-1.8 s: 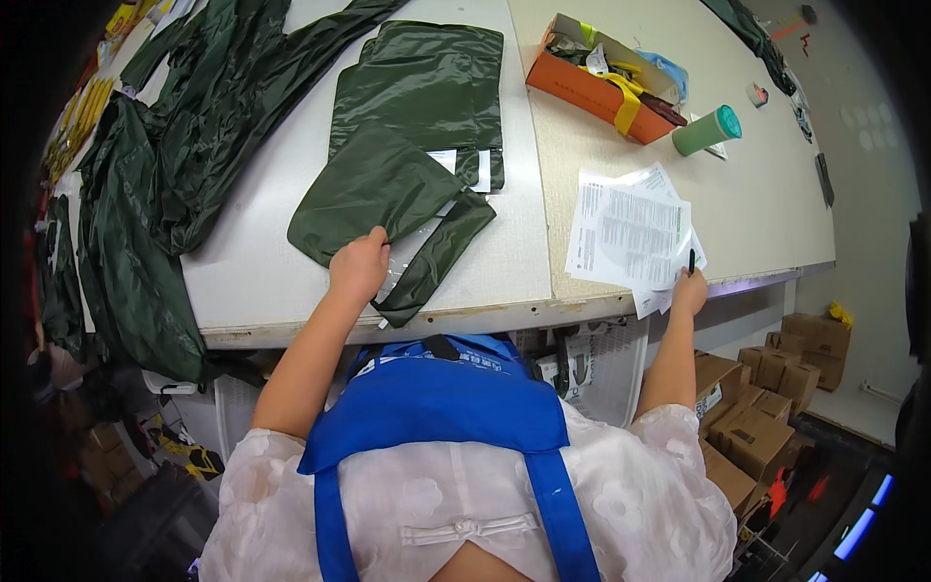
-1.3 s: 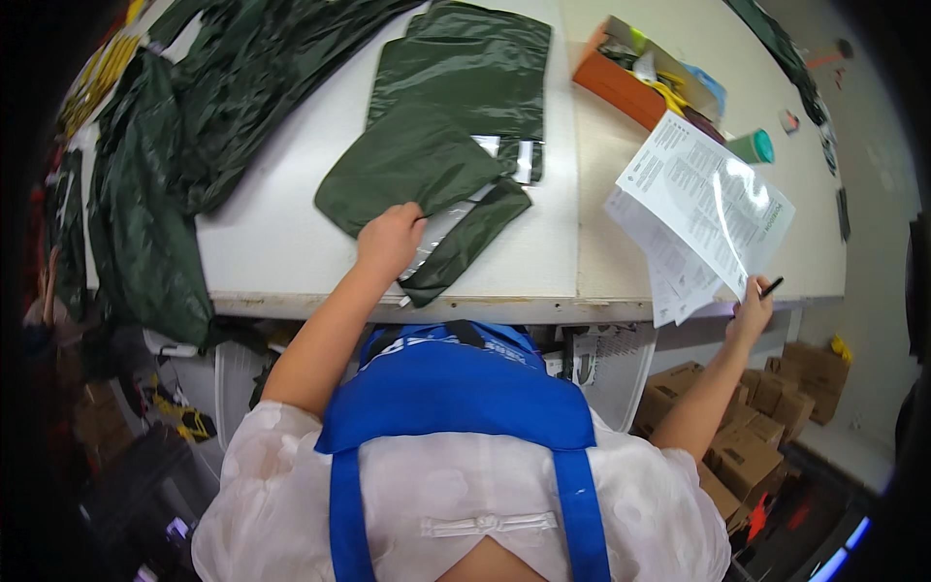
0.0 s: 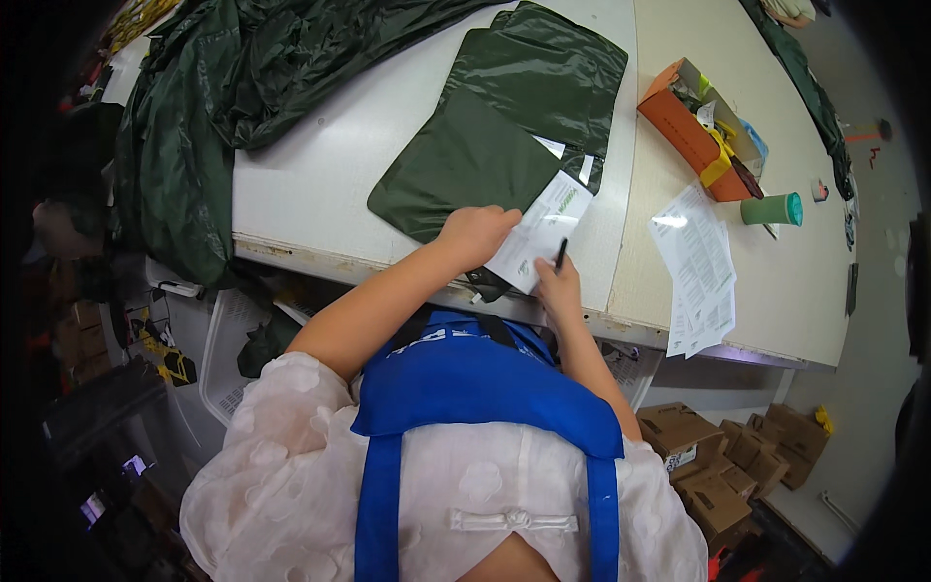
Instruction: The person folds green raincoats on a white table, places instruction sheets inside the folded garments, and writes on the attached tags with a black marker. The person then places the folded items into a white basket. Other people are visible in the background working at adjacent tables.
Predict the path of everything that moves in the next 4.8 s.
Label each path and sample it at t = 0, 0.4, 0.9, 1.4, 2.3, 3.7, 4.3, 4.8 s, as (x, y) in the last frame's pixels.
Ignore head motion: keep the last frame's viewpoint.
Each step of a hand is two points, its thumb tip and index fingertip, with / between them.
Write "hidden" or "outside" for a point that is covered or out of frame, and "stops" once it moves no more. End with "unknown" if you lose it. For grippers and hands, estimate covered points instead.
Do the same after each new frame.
green fabric pouch: (463, 175) (439, 170) (453, 165) (446, 165) (446, 165) (419, 169) (455, 161) (460, 149)
printed instruction sheet: (538, 233) (512, 222) (486, 238) (490, 232) (490, 232) (490, 232) (490, 232) (492, 243)
black marker: (560, 255) (552, 226) (494, 215) (461, 259) (459, 261) (460, 271) (690, 90) hidden
left hand: (504, 226)/(502, 222) (436, 248)/(428, 234) (437, 269)/(432, 263) (414, 267)/(421, 270) (416, 268)/(423, 269) (395, 254)/(400, 257) (420, 241)/(407, 225) (421, 208)/(417, 196)
right hand: (541, 259)/(546, 258) (533, 236)/(539, 223) (485, 216)/(496, 179) (429, 264)/(437, 257) (432, 267)/(443, 262) (427, 274)/(436, 264) (702, 88)/(689, 96) (532, 188)/(550, 169)

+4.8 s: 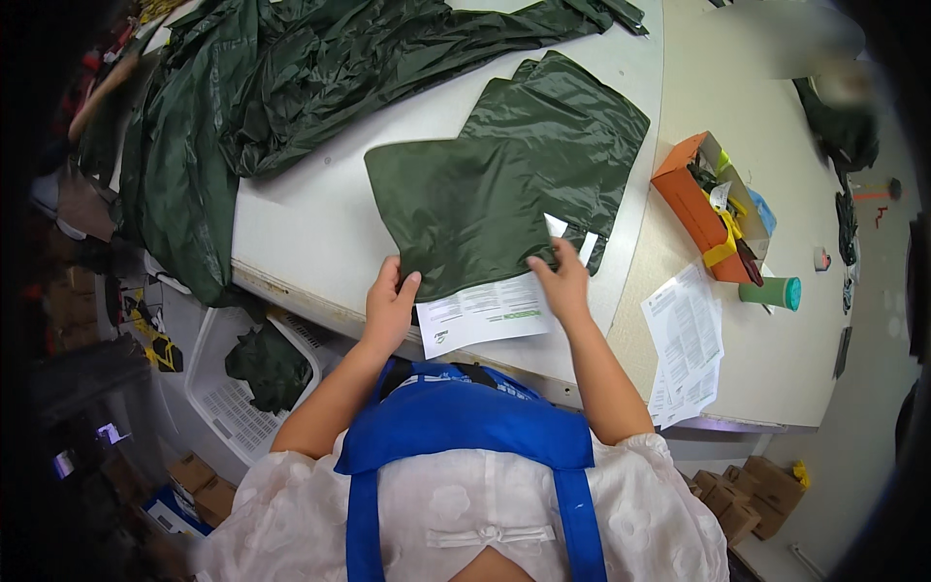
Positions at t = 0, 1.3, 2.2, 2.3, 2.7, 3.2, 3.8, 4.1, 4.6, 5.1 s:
green fabric pouch: (463, 215) (591, 110) stops
printed instruction sheet: (483, 316) (592, 187) stops
green fabric pouch: (626, 15) (626, 15) outside (548, 34) (461, 220) (407, 224) (410, 243) (407, 253) (388, 233) (369, 235)
printed instruction sheet: (684, 332) (684, 332) (684, 332) (684, 332) (684, 332) (681, 321) (675, 315) (694, 320) (532, 314) (516, 267)
left hand: (417, 273)/(414, 258) (426, 128)/(424, 101) (425, 125)/(418, 100) (407, 124)/(418, 114) (412, 246)/(398, 220) (327, 207)/(335, 165) (410, 290)/(426, 267) (404, 290)/(421, 266) (394, 287)/(405, 266) (412, 295)/(423, 270)
right hand: (531, 259)/(552, 240) (590, 101)/(598, 93) (590, 30)/(582, 18) (555, 109)/(541, 91) (517, 282)/(564, 257) (676, 326)/(693, 334) (681, 356)/(698, 375) (712, 363)/(712, 363) (625, 334)/(620, 328) (577, 288)/(578, 277)

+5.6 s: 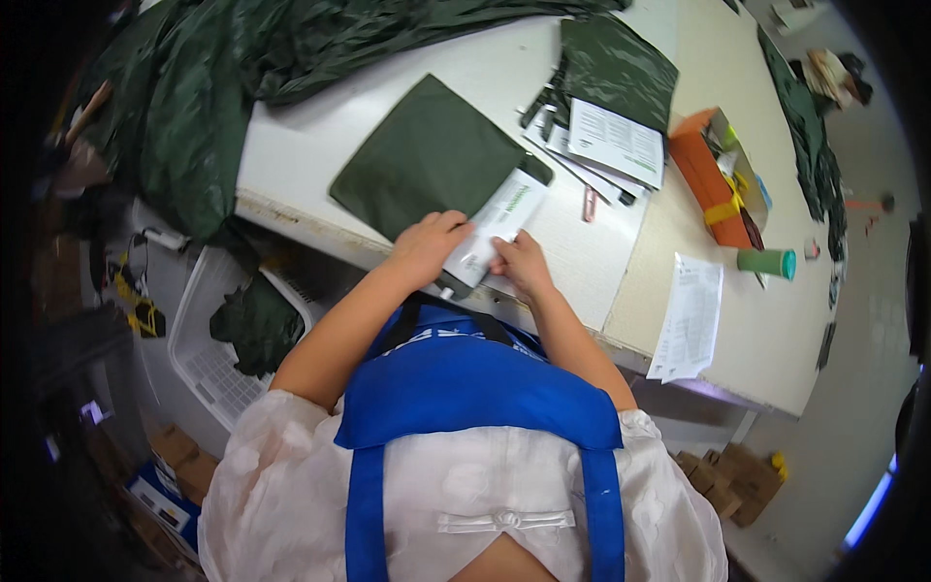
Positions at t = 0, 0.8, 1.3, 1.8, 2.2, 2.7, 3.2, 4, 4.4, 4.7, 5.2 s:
black marker: hidden hidden hidden (677, 126) (483, 201) (492, 278) (463, 265) (464, 268) (483, 263) (497, 267) (540, 211)
left hand: (447, 241)/(467, 223) (419, 240)/(438, 213) (393, 267)/(376, 232) (439, 267)/(414, 229) (465, 252)/(459, 249) (454, 316)/(456, 318) (445, 331)/(438, 325) (441, 322)/(433, 320) (429, 304)/(430, 291) (436, 302)/(436, 288) (456, 288)/(438, 252)
right hand: (498, 239)/(497, 235) (609, 223)/(622, 216) (708, 149)/(715, 142) (705, 126)/(690, 119) (507, 201)/(506, 167) (469, 282)/(470, 286) (438, 274)/(437, 262) (440, 275)/(445, 271) (451, 276)/(459, 269) (460, 279)/(470, 274) (537, 200)/(531, 212)

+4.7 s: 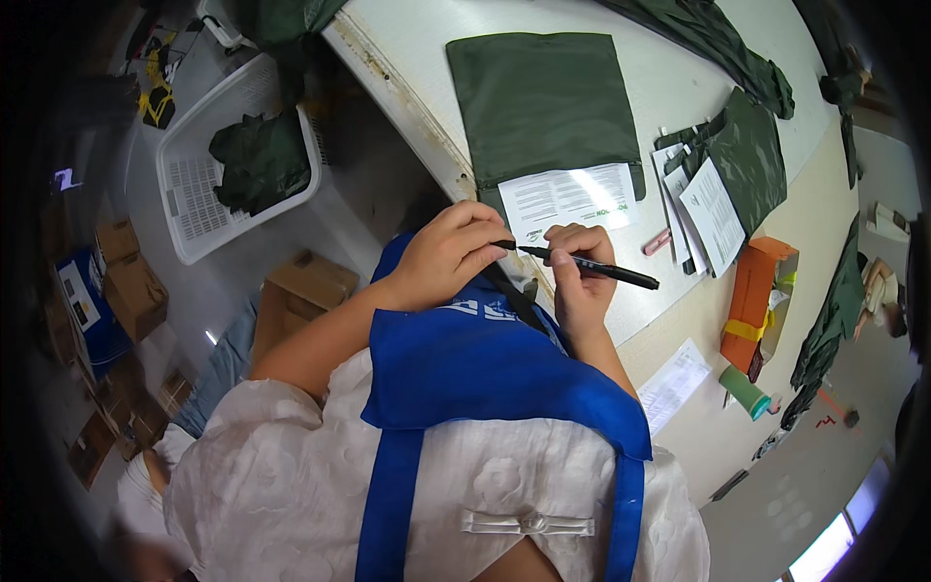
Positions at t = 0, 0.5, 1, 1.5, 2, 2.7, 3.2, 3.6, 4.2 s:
black marker: (591, 266) (639, 235) hidden hidden hidden hidden hidden hidden hidden
green fabric pouch: (543, 116) (543, 116) (543, 116) (715, 127) (762, 168) stops
printed instruction sheet: (569, 202) (569, 202) (569, 202) (660, 233) (726, 188) stops
green raincoat: (698, 32) (698, 32) (698, 32) (698, 32) outside outside outside outside (628, 9)
left hand: (500, 256)/(508, 242) (521, 251)/(528, 206) (466, 158)/(447, 146) (635, 119)/(621, 72) (512, 1)/(509, 3) (552, 177)/(591, 150) (512, 75)/(522, 80) (576, 93)/(559, 64) (503, 13)/(502, 2)
right hand: (546, 252)/(560, 254) (645, 225)/(629, 230) (648, 168)/(673, 154) (745, 207)/(744, 207) (670, 169)/(691, 149) (608, 33)/(636, 36) (582, 189)/(564, 166) (629, 137)/(664, 117) (610, 154)/(616, 125)

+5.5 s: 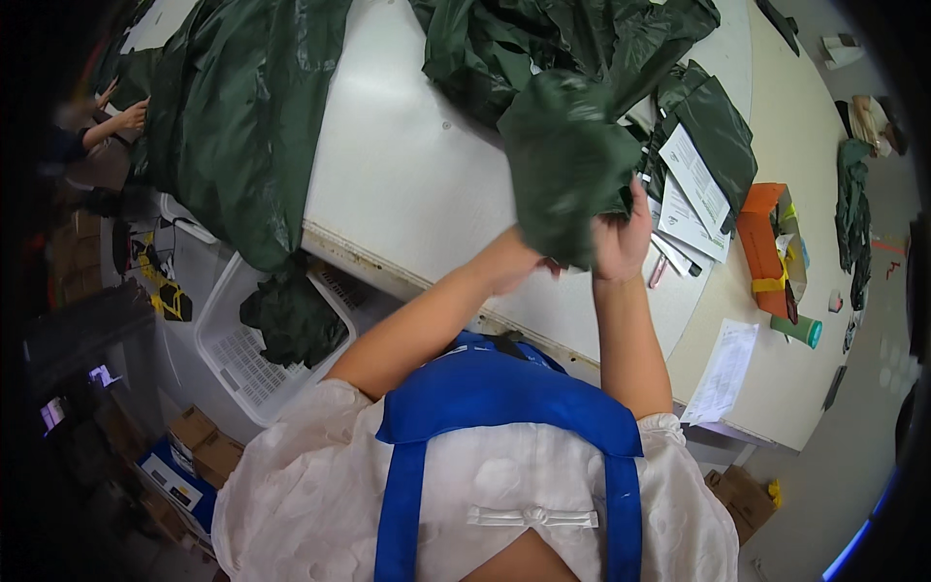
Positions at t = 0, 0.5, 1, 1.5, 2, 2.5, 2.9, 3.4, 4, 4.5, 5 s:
green raincoat: (560, 65) (534, 188) (551, 161) (523, 162) (540, 203) (546, 210) (535, 185) (530, 191) (534, 167) (529, 171) (523, 176)
left hand: (559, 233)/(574, 227) (559, 241)/(569, 203) (493, 243)/(493, 206) (441, 319)/(425, 285) (439, 295)/(447, 283) (435, 264)/(424, 262) (427, 265)/(416, 260) (450, 289)/(426, 257) (528, 298)/(545, 271) (522, 288)/(536, 259) (489, 273)/(498, 248)
right hand: (633, 179)/(607, 155) (623, 227)/(620, 196) (572, 307)/(592, 266) (632, 286)/(631, 285) (697, 263)/(694, 259) (584, 356)/(577, 349) (538, 337)/(546, 301) unknown

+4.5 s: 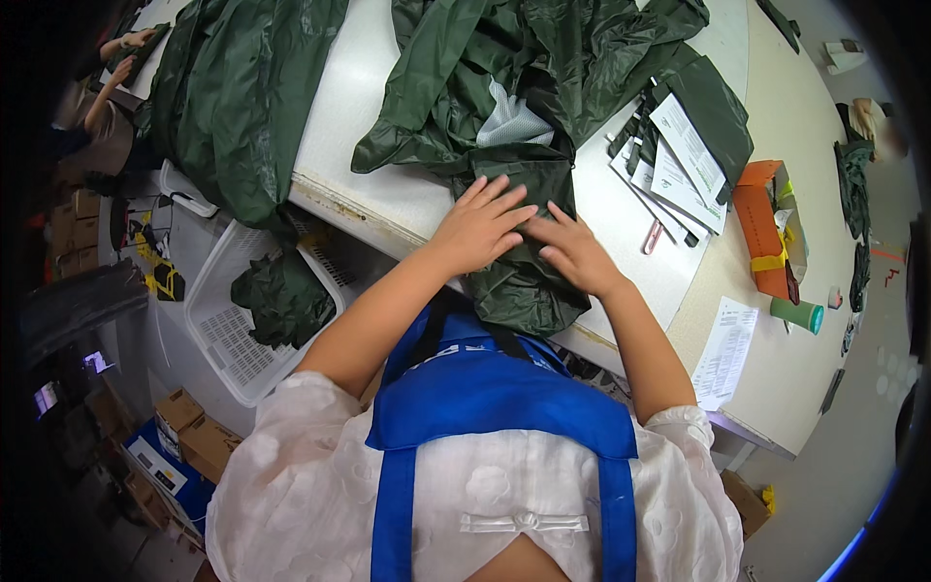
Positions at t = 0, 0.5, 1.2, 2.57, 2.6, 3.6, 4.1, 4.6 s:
left hand: (508, 243)/(523, 213) (473, 224)/(484, 201) (504, 288)/(514, 244) (493, 232)/(490, 225) (495, 230)/(494, 220) (491, 233)/(495, 214) (494, 211)/(499, 198) (491, 208)/(499, 200)
right hand: (552, 258)/(539, 225) (547, 224)/(557, 235) (591, 101)/(606, 83) (523, 246)/(522, 231) (523, 245)/(522, 232) (534, 181)/(542, 174) (532, 201)/(526, 191) (555, 191)/(542, 172)

